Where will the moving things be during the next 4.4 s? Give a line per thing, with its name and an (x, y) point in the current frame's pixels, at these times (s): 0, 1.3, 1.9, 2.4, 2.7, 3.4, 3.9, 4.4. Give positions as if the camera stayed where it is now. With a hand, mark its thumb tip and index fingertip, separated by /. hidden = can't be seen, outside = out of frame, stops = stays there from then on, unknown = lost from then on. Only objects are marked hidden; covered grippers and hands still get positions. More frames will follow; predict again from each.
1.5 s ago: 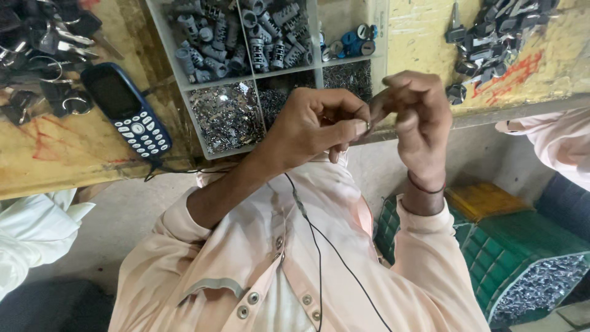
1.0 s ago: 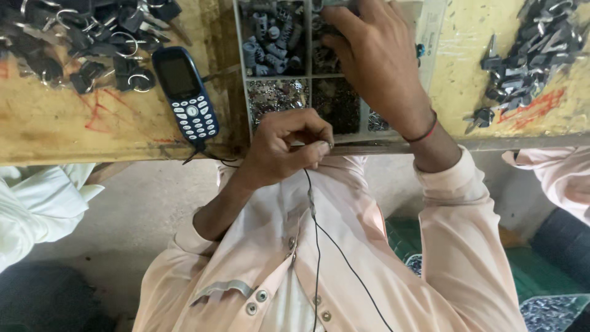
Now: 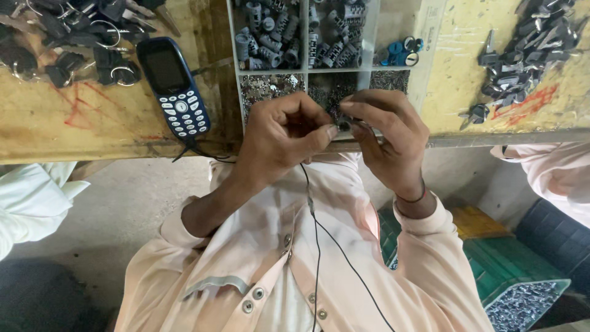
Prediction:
grey slotted lock cylinder: (344, 123) (348, 129) (337, 136) (327, 142) (328, 130) (397, 92) (456, 60) (456, 60)
blue lock cap: hidden (360, 129) (351, 138) (337, 143) (339, 133) (403, 99) (457, 70) (457, 70)
pair of black-headed keys on a ring: hidden hidden hidden hidden hidden (347, 162) (458, 90) (458, 90)
left hand: (331, 131)/(325, 129) (355, 139)/(362, 129) (354, 151)/(351, 146) (372, 141)/(383, 125) (364, 132)/(373, 117) (355, 168)/(364, 147) (288, 121)/(284, 116) (305, 130)/(310, 118)
right hand: (356, 120)/(351, 108) (385, 135)/(380, 112) (377, 141)/(371, 130) (466, 95)/(482, 74) (528, 68)/(536, 65) (375, 165)/(370, 122) (375, 117)/(380, 104) (341, 115)/(341, 114)

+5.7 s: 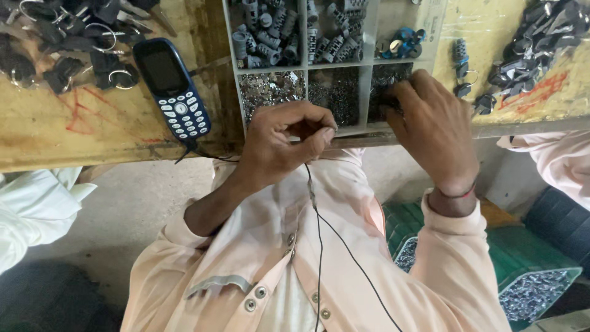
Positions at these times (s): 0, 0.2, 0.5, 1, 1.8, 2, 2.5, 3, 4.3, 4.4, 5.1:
grey slotted lock cylinder: hidden hidden hidden hidden hidden hidden hidden (331, 119) (336, 122) (341, 119) (349, 116)
tiny metal shutter piece: (333, 130) (340, 127) (345, 131) (364, 124) (352, 133) (338, 137) (320, 136) hidden hidden hidden hidden
left hand: (329, 134)/(331, 130) (334, 130)/(336, 126) (339, 133)/(339, 127) (358, 125)/(361, 119) (348, 134)/(348, 125) (337, 140)/(338, 132) (312, 137)/(317, 133) (316, 129)/(312, 128) (329, 133)/(330, 130) (333, 130)/(336, 127) (337, 127)/(341, 124)
right hand: (385, 108)/(394, 101) (385, 104)/(394, 97) (401, 96)/(411, 94) (369, 129)/(381, 121) (356, 135)/(369, 125) (344, 140)/(350, 133) (329, 34)/(335, 20) (335, 119)/(326, 103) (438, 26)/(433, 34) (424, 45)/(423, 39) (410, 41)/(418, 33)

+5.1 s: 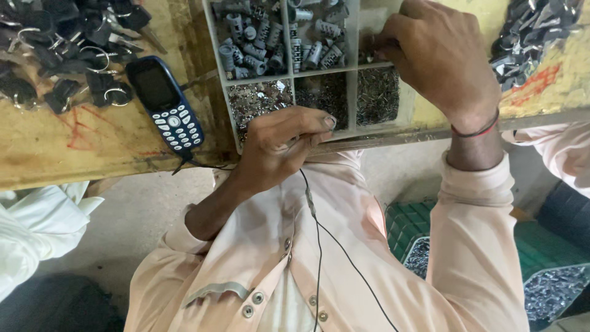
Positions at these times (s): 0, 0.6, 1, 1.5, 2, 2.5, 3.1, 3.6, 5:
grey slotted lock cylinder: (445, 50) (445, 50) (445, 50) (445, 50) (445, 93) (306, 100) hidden hidden hidden
blue lock cap: (448, 61) (448, 61) (448, 61) (448, 61) (386, 83) (317, 107) hidden hidden hidden
pair of black-headed keys on a ring: (451, 80) (451, 80) (451, 80) (451, 80) (464, 97) (332, 129) hidden hidden hidden
grey slotted lock cylinder: (328, 122) (335, 122) (334, 137) (352, 153) (333, 151) (307, 148) hidden hidden hidden
blue lock cap: hidden (361, 117) (343, 139) (361, 151) (343, 150) hidden hidden hidden hidden
left hand: (319, 133)/(321, 129) (326, 141)/(333, 126) (328, 154)/(327, 146) (350, 158)/(355, 140) (336, 153)/(339, 138) (322, 161)/(316, 138) (262, 133)/(258, 132) (256, 138)/(251, 130) (319, 129)/(319, 120)
right hand: (385, 47)/(391, 38) (364, 130)/(367, 106) (352, 137)/(345, 129) (356, 154)/(360, 122) (449, 111)/(470, 101) (320, 176)/(336, 133) (316, 131)/(326, 122) (326, 119)/(325, 109) (358, 110)/(363, 101)

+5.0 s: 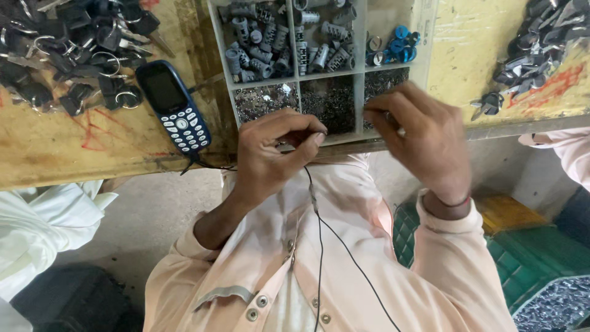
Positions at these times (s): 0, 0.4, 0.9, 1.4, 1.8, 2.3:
tiny metal shutter piece: (324, 135) (335, 138) (349, 145) (358, 150) (397, 138) (420, 126)
left hand: (320, 137)/(321, 127) (330, 139)/(330, 130) (341, 146)/(346, 138) (349, 151)/(349, 143) (388, 141)/(391, 133) (417, 127)/(422, 116)
right hand: (362, 117)/(367, 107) (396, 98)/(402, 92) (353, 151)/(360, 145) (367, 149)/(364, 146) (404, 139)/(396, 138) (429, 127)/(423, 125)

